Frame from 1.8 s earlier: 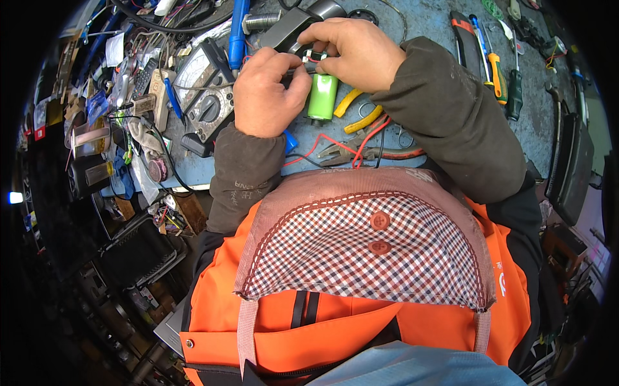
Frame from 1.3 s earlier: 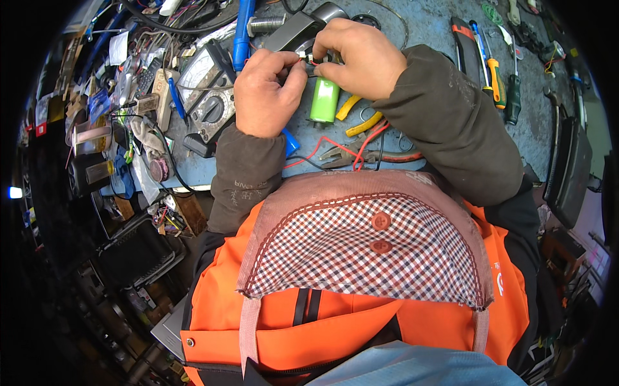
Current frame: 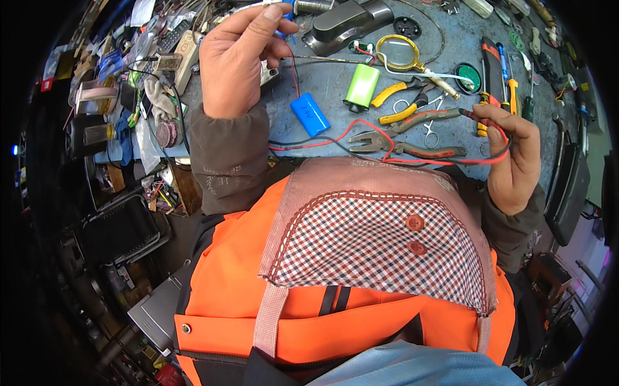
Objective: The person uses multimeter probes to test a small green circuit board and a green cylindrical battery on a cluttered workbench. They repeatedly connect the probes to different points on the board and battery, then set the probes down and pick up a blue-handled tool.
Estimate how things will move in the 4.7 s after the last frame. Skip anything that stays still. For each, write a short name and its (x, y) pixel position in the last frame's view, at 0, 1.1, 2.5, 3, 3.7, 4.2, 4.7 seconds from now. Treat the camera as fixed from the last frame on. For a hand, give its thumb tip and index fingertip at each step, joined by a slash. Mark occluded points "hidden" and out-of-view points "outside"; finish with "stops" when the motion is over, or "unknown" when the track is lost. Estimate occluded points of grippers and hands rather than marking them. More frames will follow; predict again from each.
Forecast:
blue battery pack with wire lead: (309, 115) (324, 124) (328, 126) (326, 125) (326, 126) (326, 127) hidden
black multimeter probe: (476, 117) (467, 141) (431, 75) (430, 67) (429, 107) (438, 87) (430, 61)
red multimeter probe: (484, 121) (477, 150) (411, 60) (421, 53) (438, 84) (448, 105) (427, 90)
left hand: (265, 13)/(283, 9) (351, 53)/(353, 42) (357, 68)/(358, 59) (349, 63)/(352, 56) unknown
right hand: (488, 130)/(492, 118) (470, 152)/(464, 137) (388, 63)/(380, 48) (438, 43)/(409, 45) (415, 107)/(400, 84) (426, 86)/(412, 78) (410, 61)/(401, 53)

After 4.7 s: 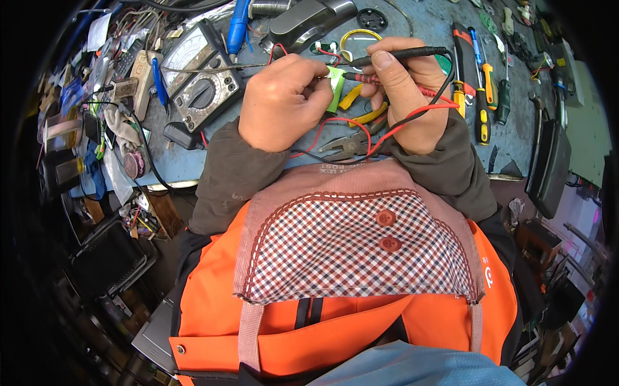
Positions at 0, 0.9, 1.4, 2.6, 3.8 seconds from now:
black multimeter probe: (399, 55) (384, 55) (391, 57) (469, 166) (391, 97)
red multimeter probe: (397, 85) (383, 84) (385, 86) hidden (432, 134)
left hand: (323, 82)/(324, 74) (325, 83)/(326, 75) (324, 82)/(326, 76) (309, 61)/(307, 52) (327, 66)/(328, 59)
right hand: (377, 59)/(367, 50) (364, 59)/(357, 56) (362, 63)/(358, 57) (468, 163)/(471, 154) (338, 60)/(320, 47)

